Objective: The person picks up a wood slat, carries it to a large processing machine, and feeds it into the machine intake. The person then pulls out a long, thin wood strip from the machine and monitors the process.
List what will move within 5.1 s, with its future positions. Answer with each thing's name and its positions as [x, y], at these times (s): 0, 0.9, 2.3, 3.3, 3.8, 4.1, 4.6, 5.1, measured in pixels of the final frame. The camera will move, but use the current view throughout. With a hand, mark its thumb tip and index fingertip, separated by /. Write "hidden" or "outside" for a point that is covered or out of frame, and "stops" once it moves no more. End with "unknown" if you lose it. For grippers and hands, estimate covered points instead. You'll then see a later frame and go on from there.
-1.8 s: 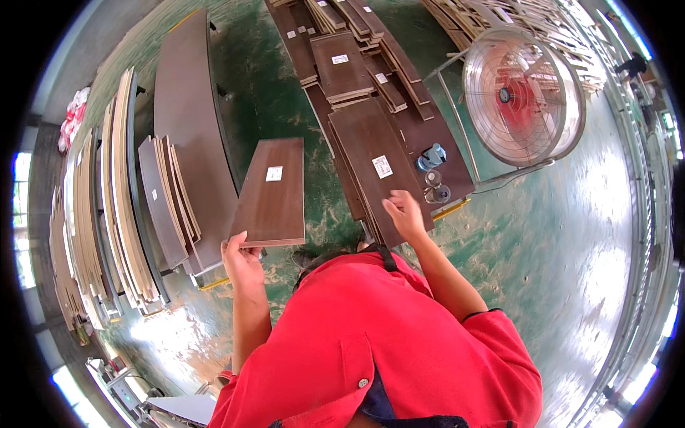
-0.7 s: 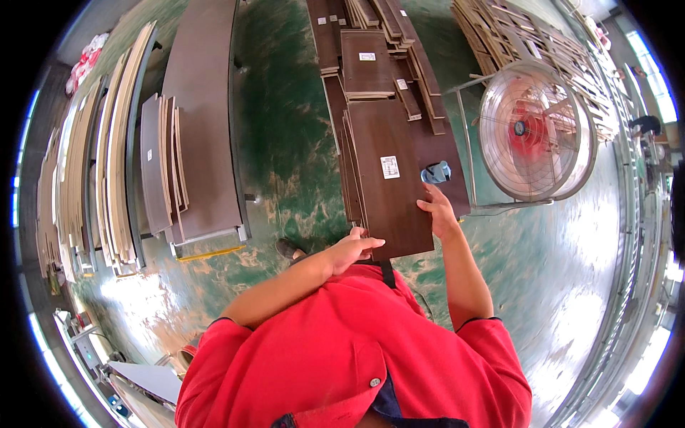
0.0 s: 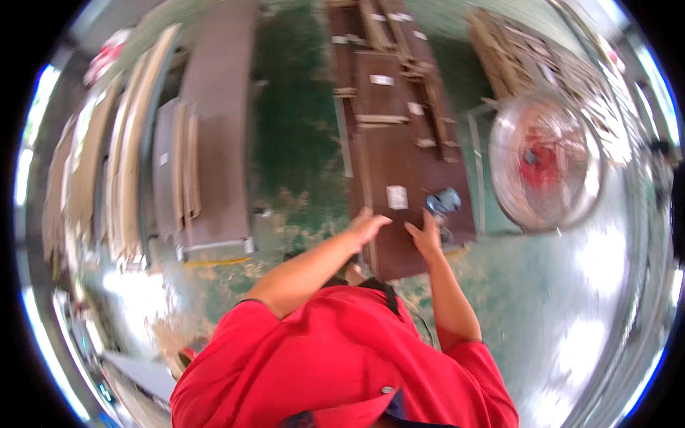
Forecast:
long thin wood strip: hidden hidden hidden [146, 376] [139, 382] [129, 383] [130, 388] [149, 417]
left hand: [389, 218]/[380, 215] [308, 262]/[306, 263] [233, 345]/[242, 342] [151, 381]/[153, 383] [140, 383]/[141, 384] [120, 373]/[120, 375] [112, 370]/[112, 373] [138, 355]/[143, 356]
right hand: [408, 224]/[425, 209] [430, 225]/[439, 213] [184, 278]/[186, 276] [144, 253]/[145, 251] [107, 287]/[108, 287] [98, 345]/[99, 349] [109, 368]/[108, 368] [133, 398]/[132, 399]

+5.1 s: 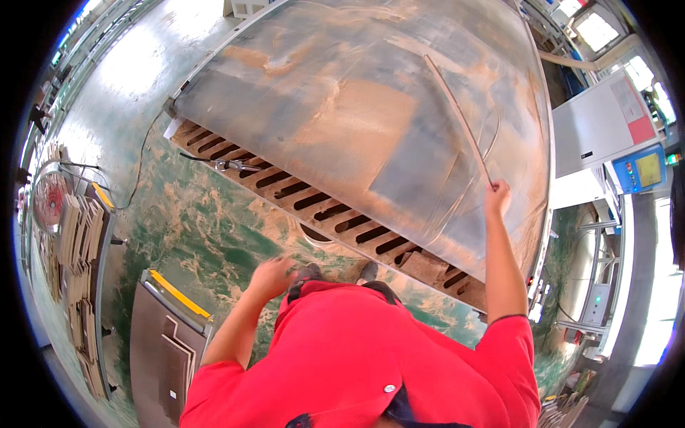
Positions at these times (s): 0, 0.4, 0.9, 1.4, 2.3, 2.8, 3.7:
long thin wood strip: [469, 133] [401, 92] [339, 115] [342, 179] [497, 138] [492, 141] [471, 217]
left hand: [295, 274]/[291, 265] [287, 325]/[284, 327] [288, 320]/[287, 321] [275, 302]/[276, 304] [265, 290]/[266, 290] [279, 304]/[279, 306] [246, 288]/[246, 290]
right hand: [489, 186]/[492, 186] [436, 134]/[436, 131] [392, 142]/[391, 137] [404, 204]/[403, 198] [520, 166]/[522, 164] [517, 169]/[518, 167] [497, 265]/[500, 263]

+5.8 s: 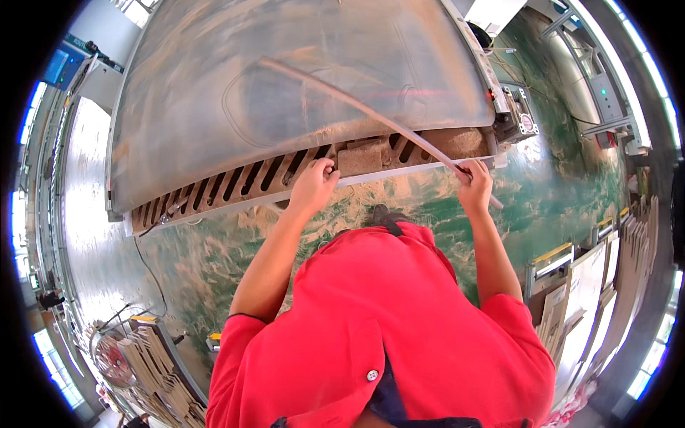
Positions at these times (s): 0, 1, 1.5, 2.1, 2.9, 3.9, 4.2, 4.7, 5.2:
long thin wood strip: [394, 125] [441, 129] [439, 126] [436, 125] [417, 108] [423, 116] [427, 118] [425, 126] [339, 182]
folded pinkish and blue sandpaper sheets: [364, 157] [370, 155] [373, 162] [360, 157] [316, 141] [271, 100] [289, 82] [293, 103] [293, 103]
left hand: [337, 174]/[332, 166] [355, 156]/[349, 158] [356, 175]/[354, 170] [339, 161]/[341, 157] [292, 150]/[290, 145] [251, 113]/[249, 113] [264, 93]/[263, 93] [244, 144]/[240, 140] [240, 218]/[249, 208]
right hand: [462, 173]/[464, 169] [478, 214]/[482, 210] [472, 211]/[476, 207] [467, 206]/[472, 203] [463, 192]/[465, 188] [465, 201]/[468, 198] [465, 199]/[468, 195] [475, 205]/[478, 201] [432, 168]/[430, 165]

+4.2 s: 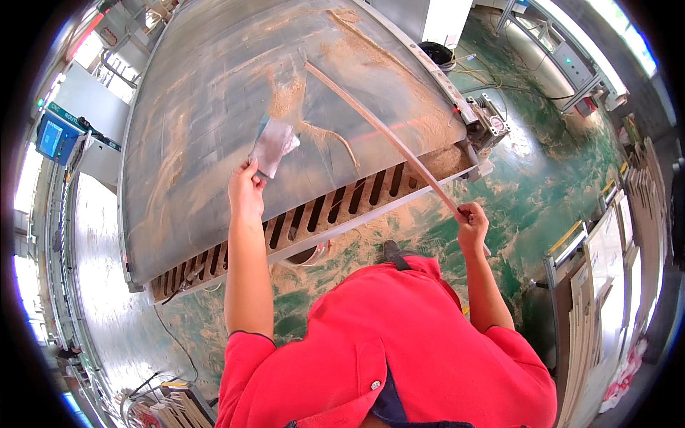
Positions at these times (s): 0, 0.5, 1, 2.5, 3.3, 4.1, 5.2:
long thin wood strip: [405, 150] [404, 158] [337, 228] [327, 205] [330, 196] [320, 205] [320, 219]
folded pinkish and blue sandpaper sheets: [274, 147] [282, 166] stops
left hand: [254, 160]/[254, 159] [246, 209]/[242, 206] [254, 276]/[261, 266] [259, 241]/[266, 243] [269, 225]/[275, 229] [255, 231]/[258, 238] [250, 241]/[254, 246]
right hand: [459, 214]/[460, 210] [468, 217]/[470, 213] [417, 195]/[415, 192] [359, 200]/[356, 191] [368, 188]/[369, 186] [363, 194]/[360, 190] [359, 209]/[360, 209]

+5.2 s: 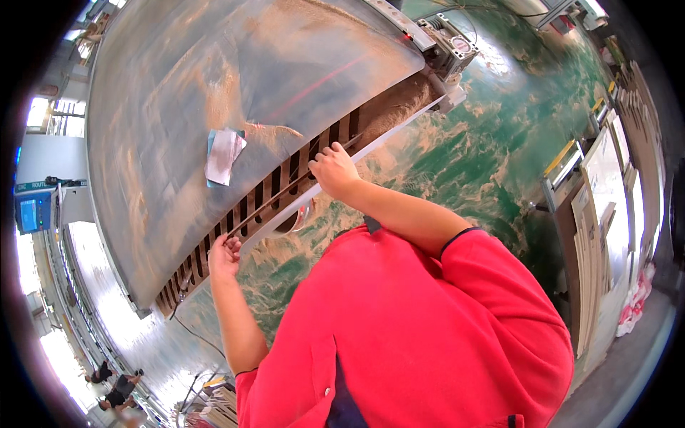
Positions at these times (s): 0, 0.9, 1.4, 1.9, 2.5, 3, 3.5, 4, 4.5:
long thin wood strip: [284, 192] [294, 158] [296, 152] [279, 193] [288, 196] [322, 143] [302, 177] [290, 175] [298, 160]
left hand: [224, 233]/[229, 238] [242, 204]/[246, 205] [245, 202]/[250, 204] [227, 227]/[232, 231] [210, 265]/[212, 271] [251, 198]/[259, 200] [238, 218]/[243, 221] [223, 236]/[228, 240] [243, 198]/[251, 199]
right hand: [319, 172]/[322, 171] [333, 144]/[332, 134] [342, 135]/[344, 129] [326, 168]/[330, 167] [299, 186]/[299, 185] [369, 118]/[365, 115] [356, 144]/[356, 144] [332, 146]/[328, 144] [369, 118]/[366, 115]

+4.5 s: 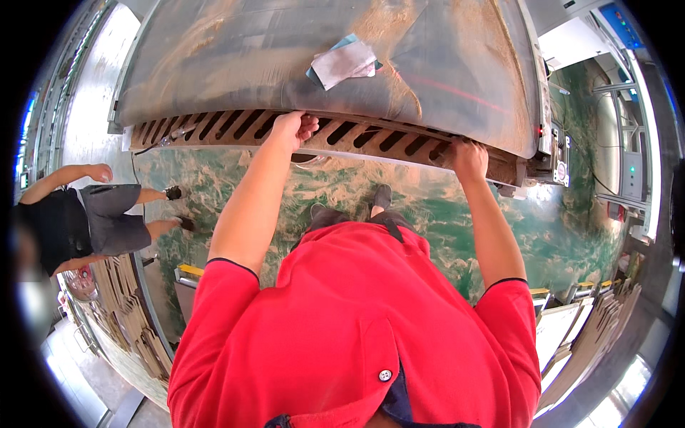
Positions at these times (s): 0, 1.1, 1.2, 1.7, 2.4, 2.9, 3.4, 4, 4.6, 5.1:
long thin wood strip: [380, 123] [307, 128] [307, 123] [447, 96] [587, 200] [541, 185] [514, 176] [509, 173] [505, 176] [513, 173]
left hand: [304, 107]/[310, 114] [221, 113]/[222, 124] [201, 103]/[203, 116] outside [535, 68]/[535, 63] [387, 139]/[391, 145] [435, 215]/[435, 217] [430, 225]/[429, 226] stops
right hand: [457, 148]/[456, 143] [392, 149]/[393, 150] [393, 147]/[394, 147] [469, 142]/[475, 135] [646, 210]/[638, 212] [573, 189]/[564, 188] [550, 181]/[540, 181] [538, 177]/[528, 176] [534, 179]/[522, 176] [548, 185]/[538, 184]

